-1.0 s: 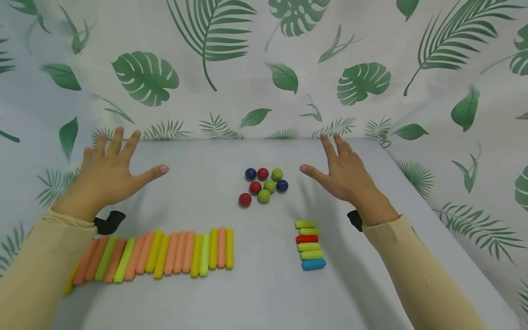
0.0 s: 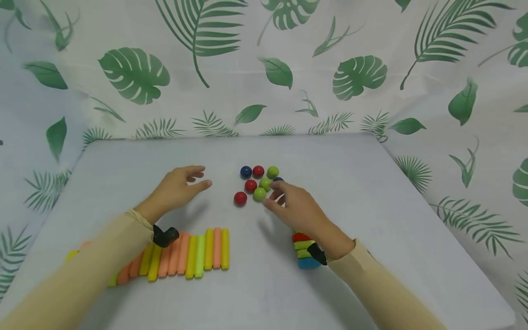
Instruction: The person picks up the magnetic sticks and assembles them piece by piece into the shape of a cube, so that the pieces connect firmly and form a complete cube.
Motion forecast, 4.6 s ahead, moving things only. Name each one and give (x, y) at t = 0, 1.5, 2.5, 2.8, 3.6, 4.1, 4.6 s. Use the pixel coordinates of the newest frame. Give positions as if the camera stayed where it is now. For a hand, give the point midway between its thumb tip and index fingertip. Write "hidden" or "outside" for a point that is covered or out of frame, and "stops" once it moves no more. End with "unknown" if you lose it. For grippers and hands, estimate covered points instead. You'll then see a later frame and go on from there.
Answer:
red magnetic ball: (240, 198) (228, 212) hidden hidden hidden (217, 197) (218, 198)
long yellow magnetic stick: (225, 248) (251, 217) (238, 203) (243, 204) (244, 200) (240, 199) (240, 200)
long peach magnetic stick: (217, 247) (217, 247) (217, 247) (217, 247) (216, 251) (230, 256) (266, 226)
left hand: (218, 175) (237, 211) (233, 205) (238, 205) (239, 201) (234, 199) (233, 200)
right hand: (273, 195) (266, 217) (272, 200) (273, 203) (229, 243) (236, 251) (274, 222)

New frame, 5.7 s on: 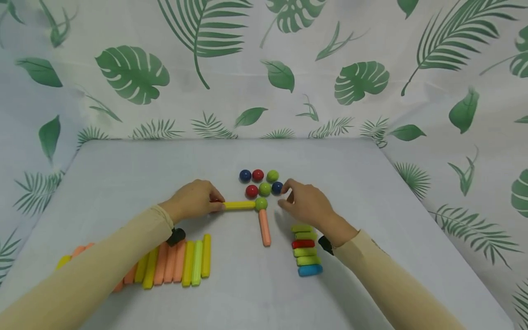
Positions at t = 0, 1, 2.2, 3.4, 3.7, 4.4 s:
long yellow magnetic stick: (239, 205) (235, 206) hidden (215, 219) stops
long peach magnetic stick: (264, 227) (264, 227) (268, 223) (250, 203) stops
dark blue magnetic ball: (277, 188) (272, 245) (283, 248) (271, 210) stops
long yellow magnetic stick: (206, 256) (206, 256) (206, 256) (206, 256) (206, 256) (232, 250)
long lime magnetic stick: (197, 263) (197, 263) (197, 263) (197, 263) (197, 263) (203, 277)
left hand: (233, 206) (232, 207) (272, 209) (245, 201) stops
right hand: (288, 201) (282, 246) (289, 250) (280, 212) (276, 216) (251, 253)

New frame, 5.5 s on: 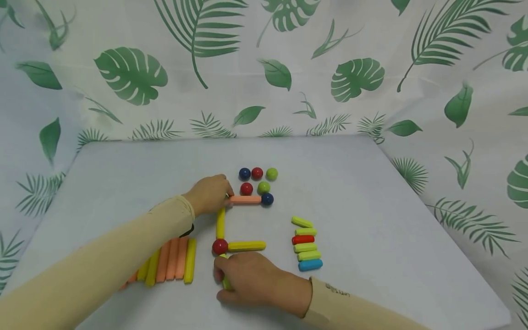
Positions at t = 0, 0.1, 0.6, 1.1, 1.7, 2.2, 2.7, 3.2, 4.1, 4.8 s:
long lime magnetic stick: (225, 276) (226, 277) (233, 275) (235, 280) (280, 218) (271, 220) (266, 219) stops
green magnetic ball: (263, 188) (263, 188) (263, 188) (263, 188) (263, 188) (263, 188) (263, 188) (266, 188) (269, 246) (270, 247)
left hand: (241, 201) (241, 201) (239, 201) (240, 201) (237, 199) (242, 202) (256, 243) stops
right hand: (229, 290) (229, 290) (236, 271) (235, 272) (283, 210) (277, 219) (277, 213) (277, 189) (279, 244) (279, 233)

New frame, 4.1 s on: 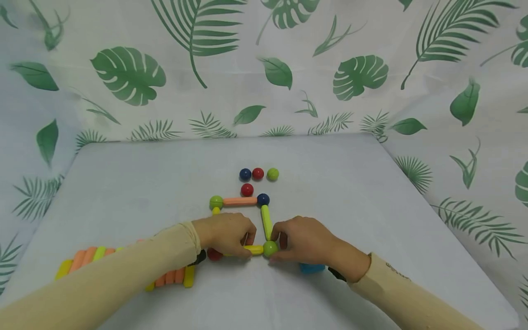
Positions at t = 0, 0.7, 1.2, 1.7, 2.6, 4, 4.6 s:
red magnetic ball: (214, 253) (214, 253) (217, 253) (221, 254) (225, 259) stops
long yellow magnetic stick: (216, 212) (216, 212) (218, 228) (220, 229) stops
short lime magnetic stick: hidden hidden hidden hidden (296, 205) (235, 218) (237, 218)
long yellow magnetic stick: (190, 275) (190, 275) (190, 275) (190, 275) (190, 275) (190, 275) (183, 264)
left hand: (258, 251) (259, 248) (226, 225) (229, 223) (228, 210) (231, 204) (233, 204)
right hand: (280, 247) (280, 235) (279, 231) (294, 219) (300, 211) (252, 217) (206, 273)

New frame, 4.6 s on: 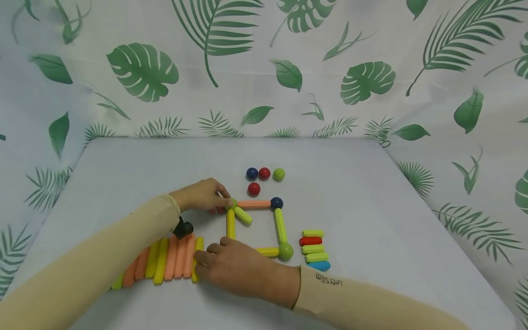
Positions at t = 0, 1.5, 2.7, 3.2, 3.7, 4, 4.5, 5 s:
long yellow magnetic stick: (197, 258) (266, 236) (267, 235) (271, 239) stops
left hand: (240, 202) (240, 203) (241, 203) (243, 206) (246, 208) (246, 207) (225, 207) (233, 206)
right hand: (216, 269) (269, 230) (270, 228) (298, 254) (298, 258) (298, 259) (303, 256) (206, 298)

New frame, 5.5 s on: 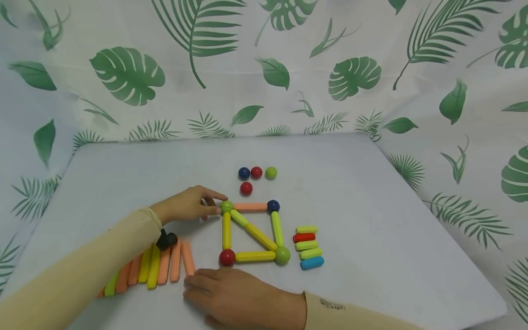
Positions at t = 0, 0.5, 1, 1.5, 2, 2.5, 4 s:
long peach magnetic stick: (188, 259) (200, 278) (192, 304) (221, 275) (231, 199) stops
right hand: (204, 310) (218, 301) (214, 313) (231, 274) (240, 203) (238, 202) (261, 191)

